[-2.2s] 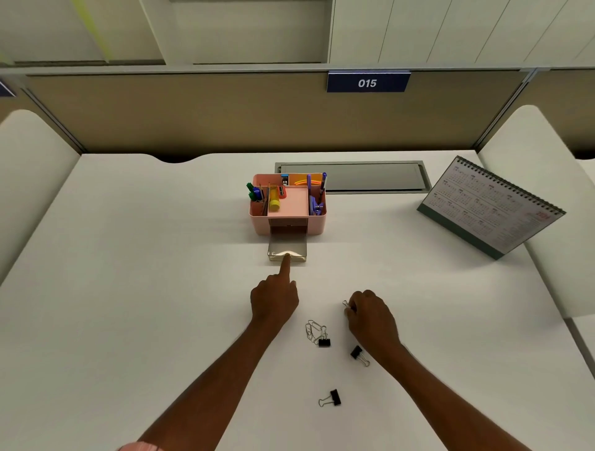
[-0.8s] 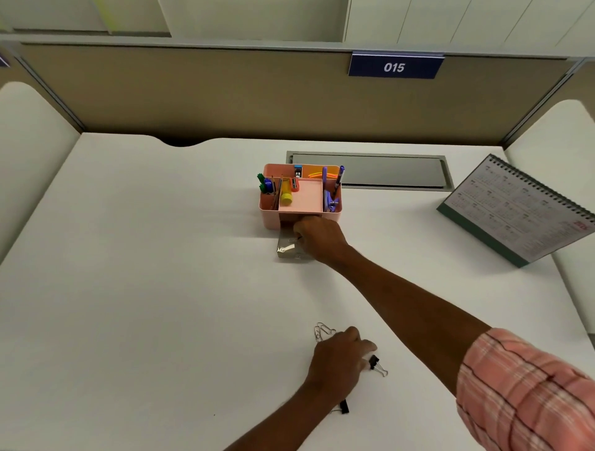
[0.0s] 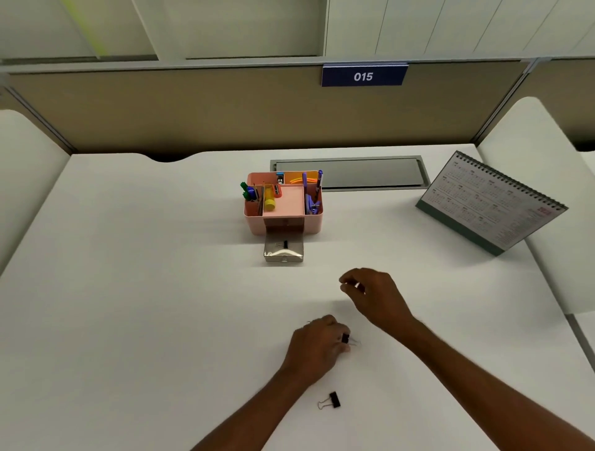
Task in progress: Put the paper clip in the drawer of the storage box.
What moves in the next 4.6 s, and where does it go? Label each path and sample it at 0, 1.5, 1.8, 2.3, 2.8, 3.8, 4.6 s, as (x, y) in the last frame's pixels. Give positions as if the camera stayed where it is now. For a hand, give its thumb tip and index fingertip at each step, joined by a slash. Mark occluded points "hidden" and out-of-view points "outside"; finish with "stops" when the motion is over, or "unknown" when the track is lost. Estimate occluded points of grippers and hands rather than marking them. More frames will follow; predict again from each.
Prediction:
black binder clip: (346, 338) (285, 244) stops
black binder clip: (333, 400) (333, 400) (331, 399) (343, 363) (353, 326) (286, 247) (298, 252)
black binder clip: (322, 343) (322, 343) (322, 343) (322, 343) (322, 343) (321, 344) (295, 302)
left hand: (349, 341)/(350, 327) (290, 248)/(289, 232) (291, 257)/(284, 234) (316, 329)/(301, 331) (332, 348)/(315, 349) (326, 351)/(317, 347) (297, 308)/(289, 301)
right hand: (345, 287)/(343, 284) (335, 393)/(329, 371) (331, 410)/(332, 384) (344, 367)/(344, 358) (351, 331)/(357, 327) (291, 250)/(296, 241) (323, 271)/(328, 271)

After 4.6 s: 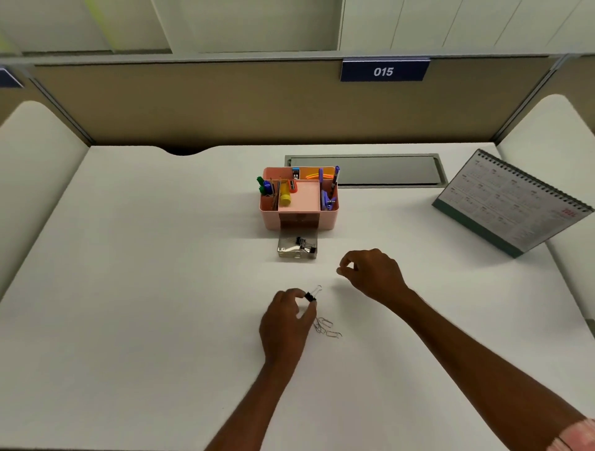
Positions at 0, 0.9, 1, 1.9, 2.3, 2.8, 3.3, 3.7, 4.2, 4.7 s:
black binder clip: (311, 297) (300, 242) (301, 242) (303, 231) hidden hidden hidden hidden hidden hidden
clear plastic drawer: (297, 245) (297, 245) (297, 245) (300, 240) (300, 227) stops
left hand: (313, 303)/(305, 296) (296, 246)/(295, 237) (297, 246)/(295, 237) (267, 238)/(287, 246) (267, 226)/(286, 235) (271, 216)/(288, 228) (267, 228)/(265, 211) (278, 234)/(280, 205) stops
right hand: (339, 267)/(344, 268) (334, 266)/(339, 268) (329, 268)/(334, 269) (314, 254)/(310, 248) (313, 239)/(311, 235) (314, 233)/(314, 225) (295, 235)/(298, 227) (291, 233)/(298, 225) (295, 212)/(290, 223) (294, 216)/(293, 224)

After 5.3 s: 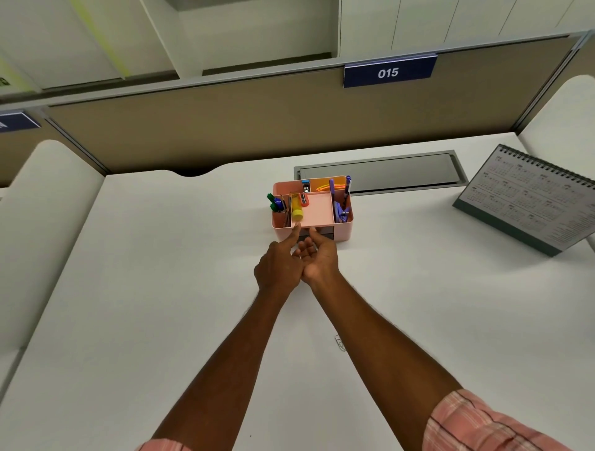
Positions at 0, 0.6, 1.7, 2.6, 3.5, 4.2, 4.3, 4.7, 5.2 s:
clear plastic drawer: (315, 232) (316, 246) stops
metal paper clip: (339, 341) (339, 341) (339, 341) (342, 350) hidden (332, 296) (322, 268) (312, 238) (311, 245)
left hand: (297, 250)/(292, 222) (294, 255)/(292, 222) (294, 260)/(291, 234) (338, 350)/(338, 346) (344, 358)/(348, 352) (328, 296)/(324, 299) (317, 269)/(316, 268) (301, 236)/(295, 239) (301, 235)/(294, 238)
right hand: (306, 230)/(302, 235) (307, 250)/(306, 261) (352, 280)/(351, 281) (368, 363)/(372, 367) (383, 375)/(377, 374) (396, 381)/(382, 377) (398, 382)/(382, 376) (381, 367)/(372, 365) (378, 357)/(378, 356)

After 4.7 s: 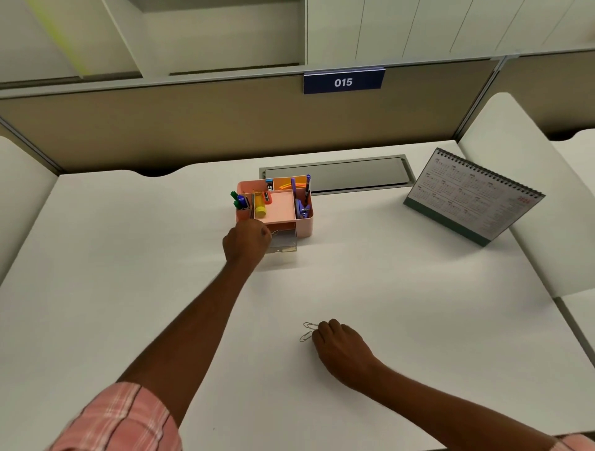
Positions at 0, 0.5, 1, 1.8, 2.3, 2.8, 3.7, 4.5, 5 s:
metal paper clip: hidden (321, 332) (281, 233) (276, 240) (276, 240) (276, 240) hidden hidden hidden
metal paper clip: (306, 337) (306, 337) (306, 337) (309, 332) (303, 326) (297, 319) (285, 236) hidden hidden
left hand: (265, 231)/(259, 234) (265, 231)/(258, 234) (305, 327)/(296, 314) (292, 362)/(291, 357) (285, 340)/(292, 350) (286, 330)/(284, 332) (279, 237)/(273, 239) (240, 251)/(247, 250) (252, 253)/(259, 252)
right hand: (340, 351)/(332, 350) (338, 342)/(337, 341) (284, 237)/(285, 234) (278, 234)/(279, 230) (320, 317)/(324, 322) (338, 342)/(330, 340) (338, 348)/(327, 339) (291, 235)/(292, 236) (290, 231)/(291, 230)

